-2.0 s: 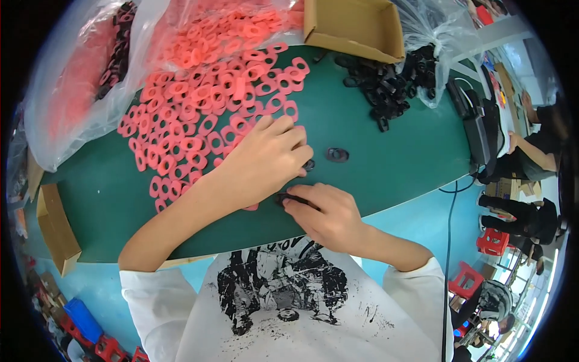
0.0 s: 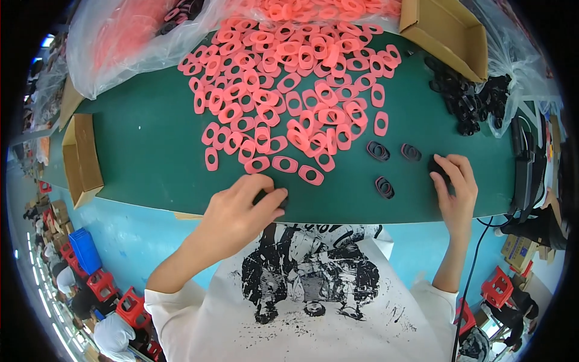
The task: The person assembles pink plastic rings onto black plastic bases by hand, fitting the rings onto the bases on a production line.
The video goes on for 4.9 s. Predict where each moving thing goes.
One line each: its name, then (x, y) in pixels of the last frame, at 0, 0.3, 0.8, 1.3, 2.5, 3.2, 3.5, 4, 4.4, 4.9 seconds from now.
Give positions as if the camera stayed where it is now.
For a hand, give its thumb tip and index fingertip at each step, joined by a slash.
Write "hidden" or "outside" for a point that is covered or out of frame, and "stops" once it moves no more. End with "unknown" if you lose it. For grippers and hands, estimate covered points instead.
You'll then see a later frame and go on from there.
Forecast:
black plastic base: (438, 167) (435, 164) (426, 182) (337, 212) hidden (308, 179) (286, 166) (325, 203) (341, 206) (388, 198)
black plastic base: (260, 196) (273, 193) (295, 188) (316, 183) hidden hidden hidden (277, 210) (294, 201) (339, 193)
pink plastic ring: (310, 175) (310, 175) (310, 175) (318, 184) hidden hidden hidden hidden hidden hidden
pink plastic ring: (285, 164) (285, 164) (285, 164) (285, 164) (285, 164) (285, 164) (300, 175) (322, 192) (338, 204) hidden
left hand: (275, 215)/(279, 192) (281, 210)/(287, 188) (300, 195)/(293, 186) (294, 195)/(310, 174) (305, 231)/(306, 223) (274, 231)/(283, 210) (277, 228)/(283, 207) (268, 219)/(276, 202) (285, 208)/(296, 192) (324, 197)/(339, 179)
right hand: (436, 174)/(440, 155) (430, 173)/(435, 155) (417, 195)/(426, 175) (338, 224)/(343, 205) (329, 189)/(304, 181) (309, 188)/(301, 166) (291, 177)/(285, 158) (326, 212)/(325, 197) (341, 216)/(348, 205) (372, 204)/(384, 189)

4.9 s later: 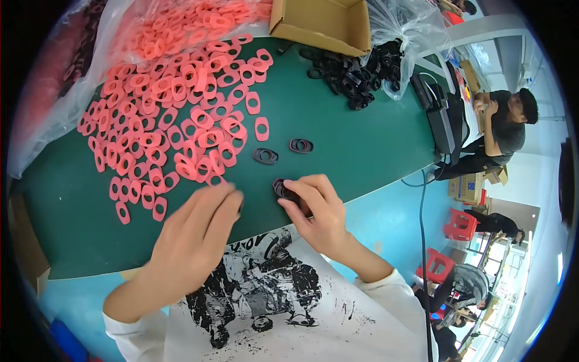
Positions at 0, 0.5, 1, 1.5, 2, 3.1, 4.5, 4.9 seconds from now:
black base with pink ring: (301, 146) (301, 146) (282, 152) hidden hidden hidden hidden hidden
left hand: (229, 217)/(234, 195) (254, 173)/(266, 154) (260, 184)/(270, 168) (182, 67)/(181, 50) (69, 71)/(67, 63) (204, 171)/(188, 112) (204, 242)/(191, 229) (180, 222)/(176, 208)
right hand: (282, 207)/(285, 189) (282, 197)/(287, 175) (293, 162)/(289, 144) (214, 54)/(219, 29) (85, 33)/(83, 25) (216, 166)/(197, 106) (241, 190)/(234, 179) (239, 201)/(232, 188)

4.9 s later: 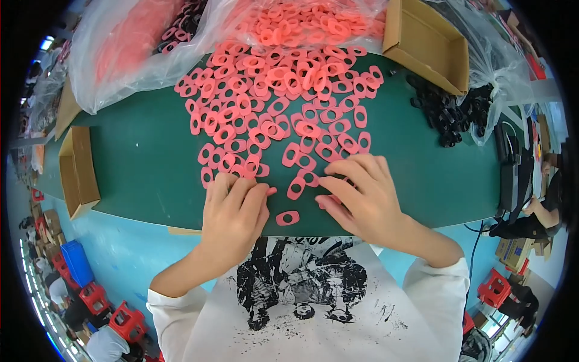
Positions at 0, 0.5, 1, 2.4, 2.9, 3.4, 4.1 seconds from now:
left hand: (263, 201)/(265, 188) (296, 197)/(295, 186) (286, 160)/(283, 151) (319, 173)/(318, 160) (297, 155)/(291, 150) (298, 138)/(304, 123) (306, 155)/(307, 143)
right hand: (325, 199)/(325, 186) (326, 188)/(321, 176) (322, 181)/(313, 172) (371, 155)/(370, 143) (369, 154)/(366, 140) (358, 160)/(355, 147) (366, 153)/(360, 140)

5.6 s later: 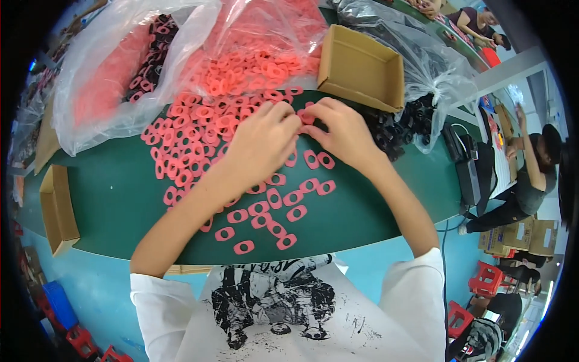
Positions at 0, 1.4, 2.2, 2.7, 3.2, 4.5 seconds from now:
left hand: (295, 138)/(296, 129) (253, 125)/(260, 121) (253, 176)/(247, 155) (248, 172)/(241, 159) (246, 164)/(243, 164) (209, 177)/(208, 167)
right hand: (309, 128)/(310, 118) (287, 135)/(285, 131) (297, 138)/(287, 132) (304, 154)/(300, 149) (306, 172)/(301, 155) (305, 159)/(297, 152)

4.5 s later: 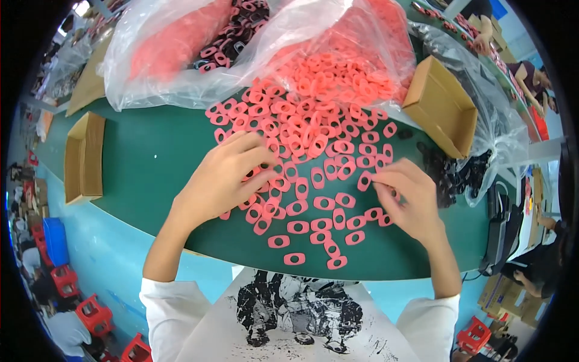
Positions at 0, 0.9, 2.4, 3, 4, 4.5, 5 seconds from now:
pink plastic ring: hidden (226, 208) (201, 197) (201, 197) hidden hidden (199, 168)
left hand: (273, 177)/(275, 167) (225, 214)/(218, 198) (255, 248)/(256, 240) (252, 239)/(253, 233) (234, 219)/(238, 212) (247, 184)/(245, 173) (193, 171)/(193, 163)
right hand: (376, 186)/(373, 178) (309, 171)/(299, 162) (295, 235)/(282, 230) (294, 255)/(286, 250) (277, 224)/(270, 216) (261, 224)/(256, 217) (279, 176)/(281, 164)

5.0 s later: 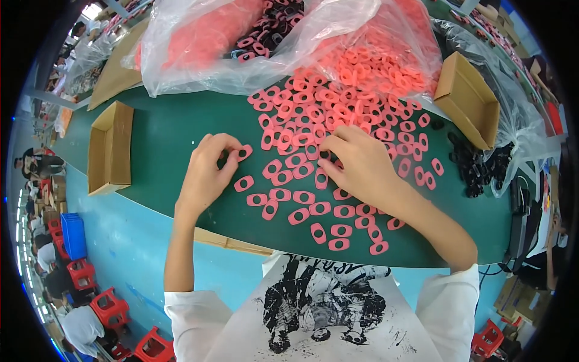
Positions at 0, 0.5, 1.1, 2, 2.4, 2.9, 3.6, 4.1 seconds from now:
black plastic base: hidden hidden hidden hidden hidden (426, 228) (432, 209) (417, 208)
black plastic base: hidden hidden hidden hidden hidden (412, 190) (383, 192) (393, 197)
left hand: (236, 156)/(237, 148) (294, 170)/(296, 159) (284, 166)/(290, 154) (384, 205)/(404, 194) (443, 164)/(451, 155) (411, 199)/(421, 186) (394, 198)/(385, 186) (402, 202)/(392, 194)
right hand: (324, 162)/(327, 150) (336, 158)/(329, 149) (396, 149)/(387, 142) (385, 275)/(395, 278) (465, 201)/(477, 192) (422, 237)/(433, 220) (427, 219)/(437, 201) (419, 218)/(422, 202)

